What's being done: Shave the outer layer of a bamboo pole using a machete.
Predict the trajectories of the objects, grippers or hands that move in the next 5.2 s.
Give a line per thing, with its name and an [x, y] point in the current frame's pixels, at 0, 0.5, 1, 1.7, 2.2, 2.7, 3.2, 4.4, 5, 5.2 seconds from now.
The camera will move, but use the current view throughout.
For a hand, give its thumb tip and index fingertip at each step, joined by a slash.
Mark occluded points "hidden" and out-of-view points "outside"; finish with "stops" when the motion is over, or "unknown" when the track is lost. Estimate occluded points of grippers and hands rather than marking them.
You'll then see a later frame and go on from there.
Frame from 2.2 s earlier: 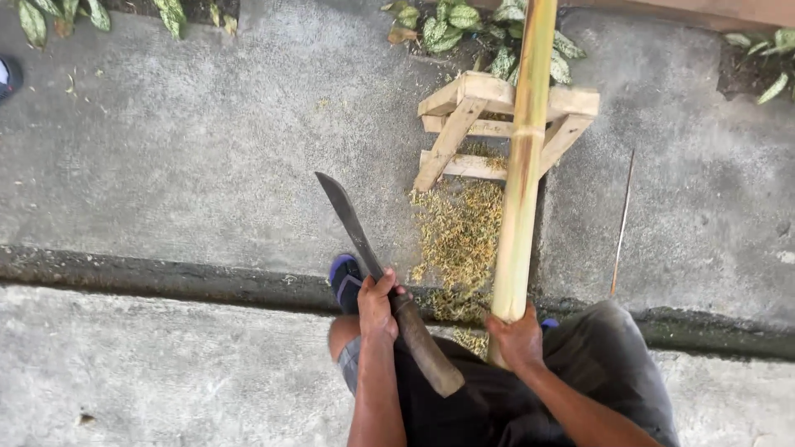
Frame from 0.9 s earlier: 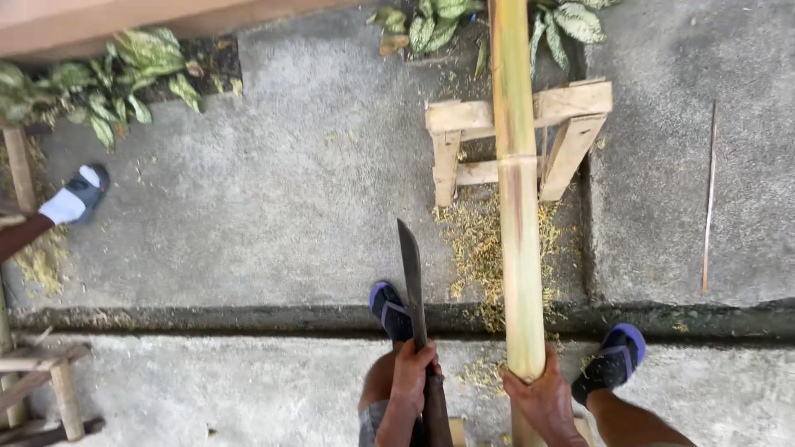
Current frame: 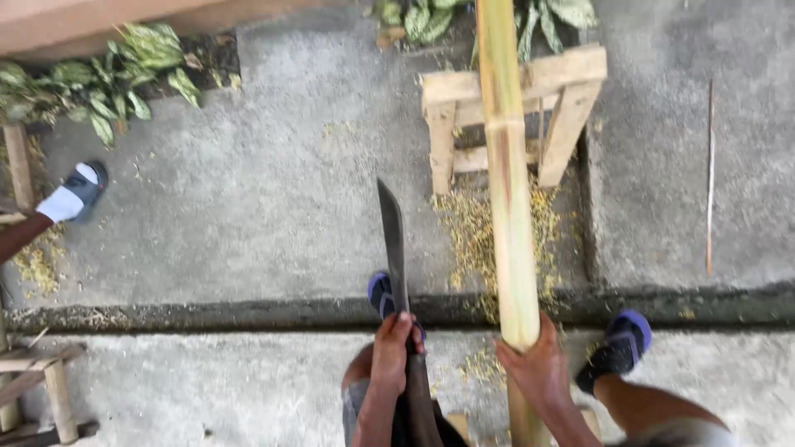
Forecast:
machete with wooden handle: [401, 302] [481, 220] [495, 240] [502, 267] [511, 269] [509, 264] [504, 254] [509, 313] stops
long pale bamboo pole: [511, 199] [498, 238] [503, 268] [503, 277] [505, 276] [509, 283] [507, 276] [510, 240] [520, 259] [519, 260]
left hand: [407, 314]/[413, 322] [466, 251]/[461, 269] [477, 253]/[453, 265] [485, 275]/[459, 276] [492, 275]/[469, 279] [493, 273]/[468, 284] [486, 270]/[465, 273] [500, 327]/[483, 328] [476, 359]/[453, 348] [473, 358]/[456, 344]
right hand: [496, 341]/[545, 310] [497, 368]/[534, 330] [503, 386]/[535, 356] [506, 387]/[538, 354] [502, 386]/[532, 356] [503, 384]/[536, 353] [502, 381]/[535, 352] [502, 371]/[534, 354] [504, 369]/[535, 350] [506, 368]/[540, 346]

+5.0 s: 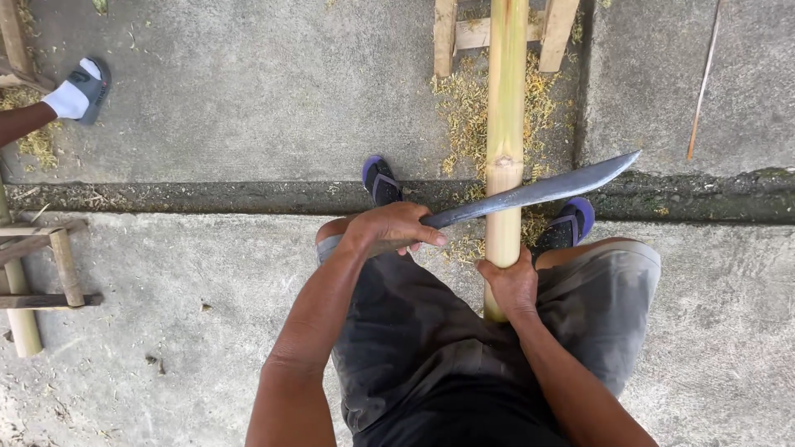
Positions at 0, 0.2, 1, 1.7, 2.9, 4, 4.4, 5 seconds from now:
machete with wooden handle: [484, 207] [487, 206] [490, 124] [483, 127] [500, 152] [512, 185] [514, 195] [508, 190]
long pale bamboo pole: [504, 158] [504, 161] [510, 178] [513, 189] [500, 185] [508, 174] stops
left hand: [446, 243]/[427, 239] [445, 244]/[431, 238] [471, 137]/[461, 160] [476, 143]/[467, 158] [493, 153]/[468, 155] [450, 198]/[460, 176] [421, 191]/[415, 188] [415, 189]/[418, 186]
right hand: [476, 262]/[509, 249] [478, 262]/[514, 246] [481, 262]/[513, 247] [484, 264]/[516, 248] [484, 261]/[518, 242] [572, 180]/[568, 170] [581, 193]/[568, 171] [575, 172]/[570, 163]

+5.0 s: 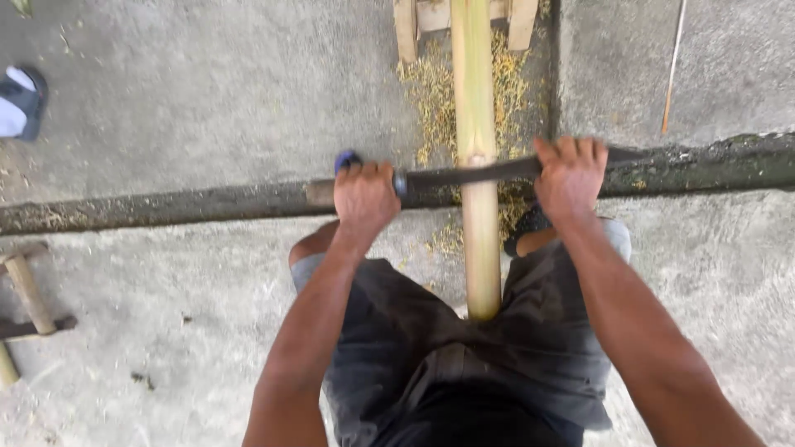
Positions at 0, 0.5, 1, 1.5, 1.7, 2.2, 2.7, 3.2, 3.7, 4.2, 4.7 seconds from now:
machete with wooden handle: [478, 174] [481, 180] [484, 180] [492, 180] [491, 174] [493, 174] [494, 174] [481, 176] [479, 186] [473, 187] [474, 180]
left hand: [381, 181]/[384, 177] [386, 174]/[388, 170] [385, 167]/[387, 164] [394, 180]/[392, 181] [395, 180]/[393, 179] [397, 186]/[396, 178] [400, 185]/[400, 177] [387, 191]/[389, 186] [387, 179]/[390, 171] stops
right hand: [544, 149]/[538, 141] [548, 162]/[543, 147] [552, 159]/[540, 144] [555, 155]/[544, 135] [554, 144]/[547, 127] [550, 150]/[540, 127] [544, 144]/[534, 126] [550, 167]/[542, 144] [545, 178]/[547, 145] [553, 173]/[546, 156] [550, 183]/[544, 151]

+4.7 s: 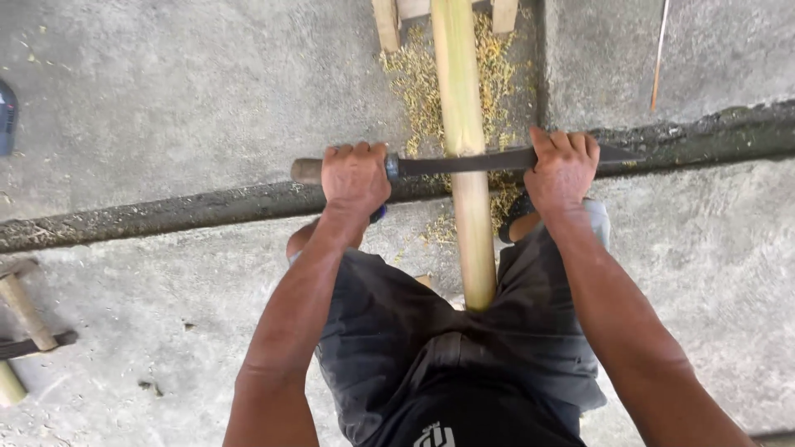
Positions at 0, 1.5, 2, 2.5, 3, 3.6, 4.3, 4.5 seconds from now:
machete with wooden handle: [465, 164] [465, 152] [468, 137] [467, 180] [469, 172] [461, 154] [457, 133] [458, 134]
left hand: [372, 164]/[375, 164] [368, 153]/[371, 159] [374, 159]/[378, 154] [378, 163]/[380, 163] [376, 154]/[373, 151] [382, 160]/[376, 145] [380, 184]/[378, 148] [380, 183]/[376, 148]
right hand: [542, 163]/[534, 130] [545, 139]/[532, 115] [541, 155]/[535, 129] [538, 172]/[533, 145] [536, 177]/[532, 153] [538, 149]/[537, 138] [508, 135]/[517, 123] [507, 138]/[521, 122]

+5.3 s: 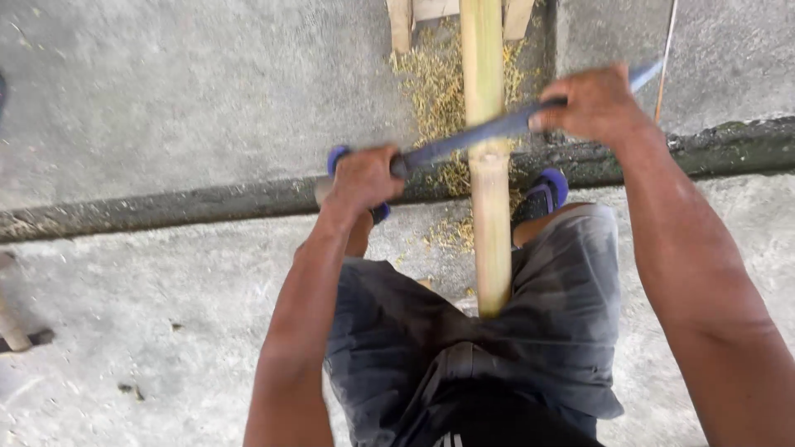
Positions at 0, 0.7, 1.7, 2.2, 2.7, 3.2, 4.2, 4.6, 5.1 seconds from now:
machete with wooden handle: [484, 132] [443, 150] [393, 230] [399, 223] [400, 223] [397, 215] [485, 135] [497, 141] [491, 152]
long pale bamboo pole: [488, 156] [488, 156] [487, 129] [496, 127] [493, 130] [498, 124] [485, 147] [483, 139] [482, 153]
left hand: [406, 190]/[404, 167] [440, 228]/[424, 214] [423, 250]/[418, 250] [430, 244]/[423, 245] [431, 243]/[423, 244] [429, 241]/[420, 244] [428, 153]/[404, 160] [439, 161]/[413, 165] [444, 166]/[412, 167]
right hand: [533, 134]/[540, 116] [511, 156]/[554, 116] [479, 146]/[513, 124] [513, 138]/[518, 117] [511, 137]/[522, 123] [524, 135]/[516, 126] [474, 235]/[477, 210] [472, 233]/[478, 209] [467, 240]/[483, 210]

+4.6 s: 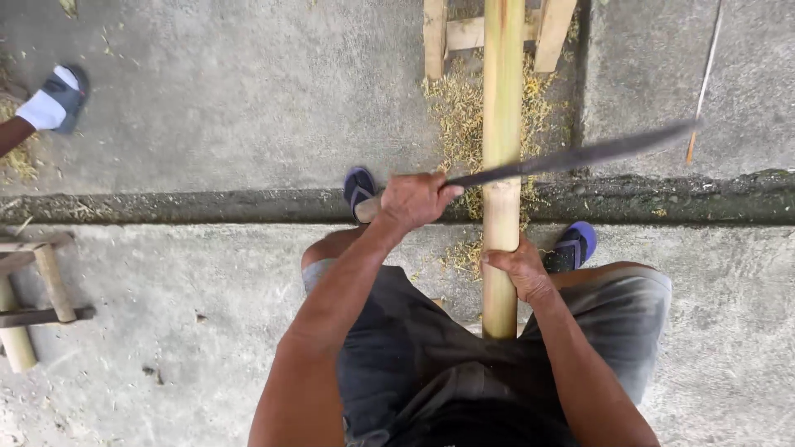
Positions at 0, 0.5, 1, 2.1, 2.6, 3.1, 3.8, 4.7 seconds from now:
machete with wooden handle: [515, 170] [508, 180] [522, 196] [506, 182] [483, 184] [482, 171] [488, 167] [377, 252]
long pale bamboo pole: [502, 168] [500, 181] [504, 183] [510, 193] [510, 193] [510, 193] [510, 193] [507, 206]
left hand: [458, 184]/[434, 186] [462, 189]/[432, 187] [466, 205]/[437, 199] [465, 207]/[437, 201] [426, 202]/[422, 192] [427, 193]/[418, 185] [428, 190]/[418, 180] [414, 296]/[398, 285]
right hand: [484, 256]/[492, 234] [478, 263]/[497, 236] [487, 251]/[510, 228] [512, 226]/[532, 215] [550, 169]/[570, 147] [550, 177]/[572, 165] [547, 180]/[570, 161] [480, 266]/[481, 267]

